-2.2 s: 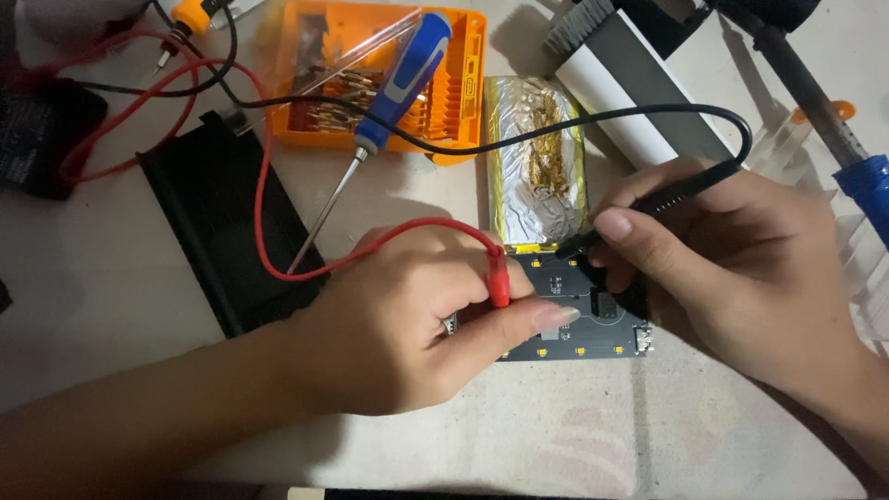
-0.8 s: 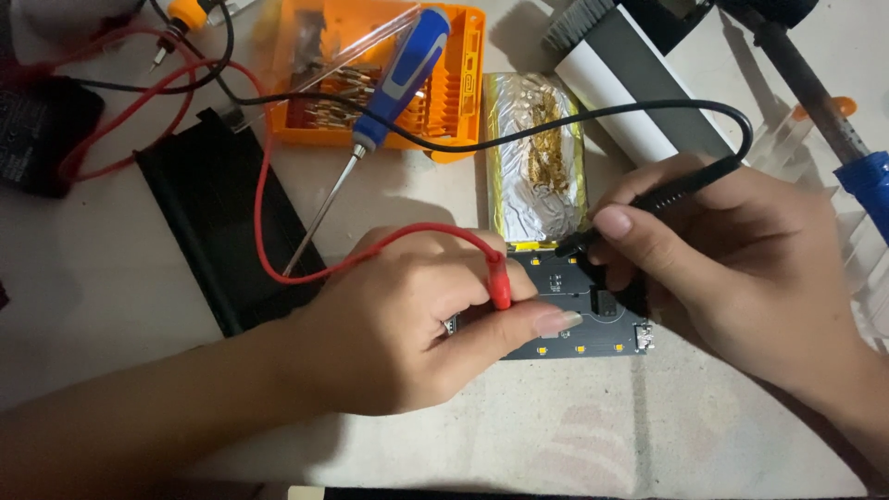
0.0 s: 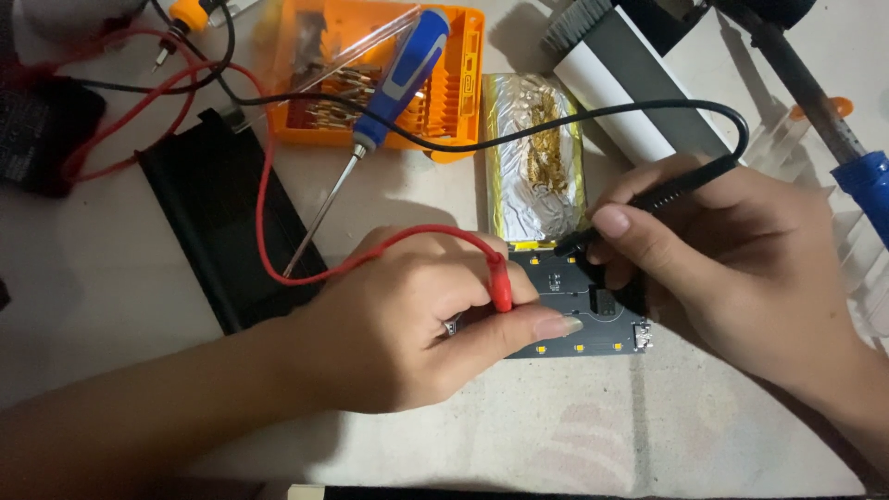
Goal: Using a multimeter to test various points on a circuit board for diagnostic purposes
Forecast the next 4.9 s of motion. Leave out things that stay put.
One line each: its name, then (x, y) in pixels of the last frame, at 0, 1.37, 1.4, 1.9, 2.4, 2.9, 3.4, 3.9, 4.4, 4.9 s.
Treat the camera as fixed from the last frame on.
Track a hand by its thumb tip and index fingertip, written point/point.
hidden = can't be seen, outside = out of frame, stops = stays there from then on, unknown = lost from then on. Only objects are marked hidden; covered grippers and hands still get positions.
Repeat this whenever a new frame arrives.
red multimeter probe: (501, 289) (502, 290) (502, 290) (499, 285) (501, 285) (502, 284) (503, 284) (450, 205) (456, 213) (458, 214)
left hand: (562, 327)/(478, 347) (561, 330)/(500, 347) (561, 330)/(497, 348) (559, 326)/(493, 345) (563, 323)/(485, 349) (560, 325)/(491, 347) (561, 321)/(483, 339) (507, 226)/(472, 289) (504, 226)/(437, 283) (508, 232)/(441, 283)

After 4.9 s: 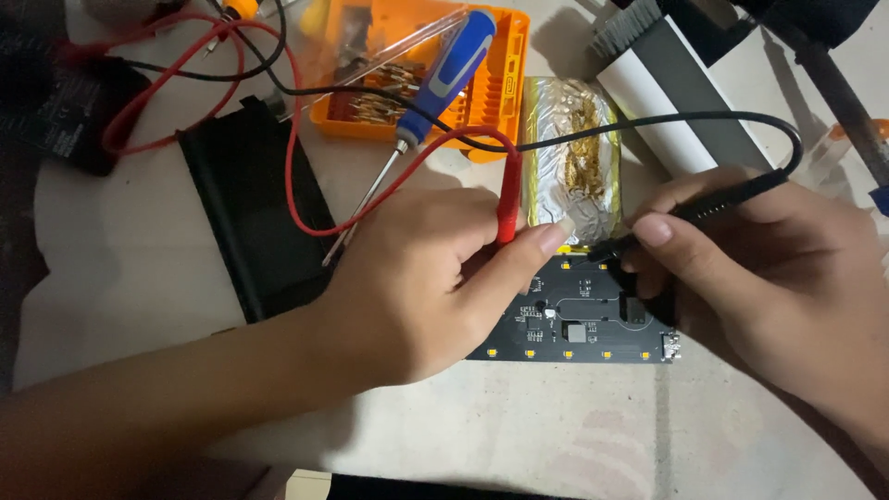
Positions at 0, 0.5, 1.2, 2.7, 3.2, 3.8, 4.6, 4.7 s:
red multimeter probe: (507, 212) (511, 216) (518, 228) (522, 230) stops
left hand: (558, 233)/(485, 280) (562, 241)/(489, 283) (567, 253)/(484, 287) stops

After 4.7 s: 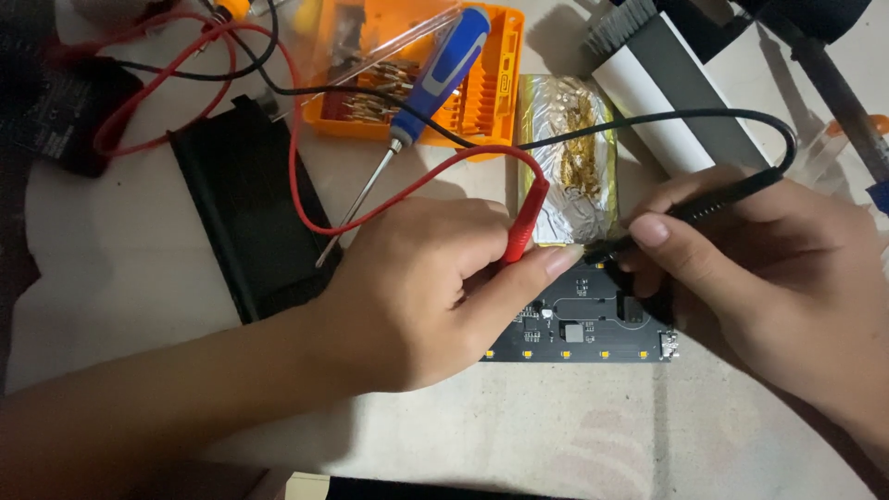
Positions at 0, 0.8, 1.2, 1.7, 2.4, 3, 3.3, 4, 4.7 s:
red multimeter probe: (522, 232) hidden hidden hidden hidden (138, 264) (371, 230) (399, 258) (400, 259)
black multimeter probe: (681, 214) (683, 209) (710, 217) (656, 212) (635, 218) (623, 227) (591, 253) (591, 268) (583, 272)
blue-handled screwdriver: (414, 112) (414, 112) (414, 112) (414, 112) (414, 112) (414, 112) (440, 96) (441, 82) (441, 82)
left hand: (567, 258)/(478, 292) (78, 402)/(116, 448) (18, 406)/(43, 423) (179, 329)/(184, 336) (120, 321)/(125, 327) (290, 345)/(282, 343) (459, 265)/(445, 281) (439, 280)/(455, 279) (438, 278)/(449, 276)
right hand: (640, 222)/(636, 228) (642, 220)/(641, 225) (673, 236)/(668, 226) (629, 227)/(614, 215) (600, 223)/(593, 234) (588, 253)/(580, 234) (563, 283)/(555, 264) (554, 294)/(554, 267) (549, 299)/(546, 267)

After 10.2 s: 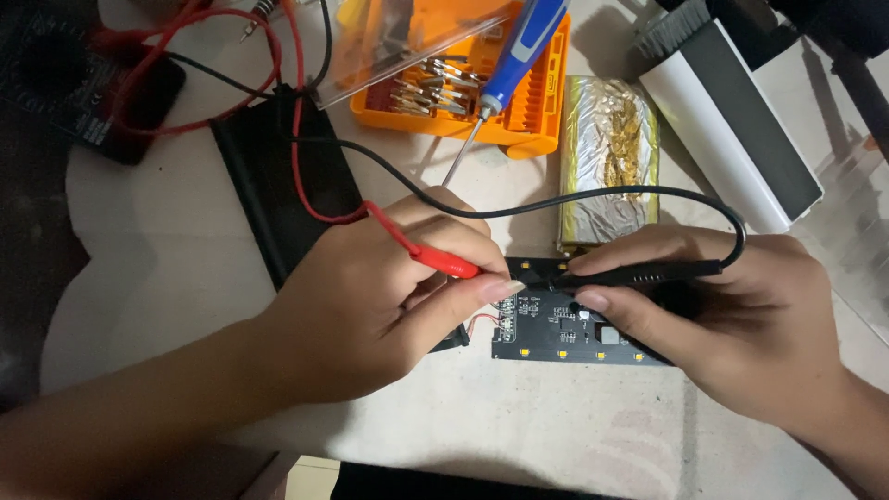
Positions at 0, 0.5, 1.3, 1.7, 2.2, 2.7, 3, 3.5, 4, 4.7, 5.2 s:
left hand: (505, 280)/(496, 291) (506, 282)/(495, 288) (510, 283)/(501, 281) (509, 283)/(506, 283) (505, 282)/(503, 282) (507, 282)/(501, 286) (506, 289)/(501, 287) (507, 300)/(497, 297) (510, 302)/(499, 298) stops

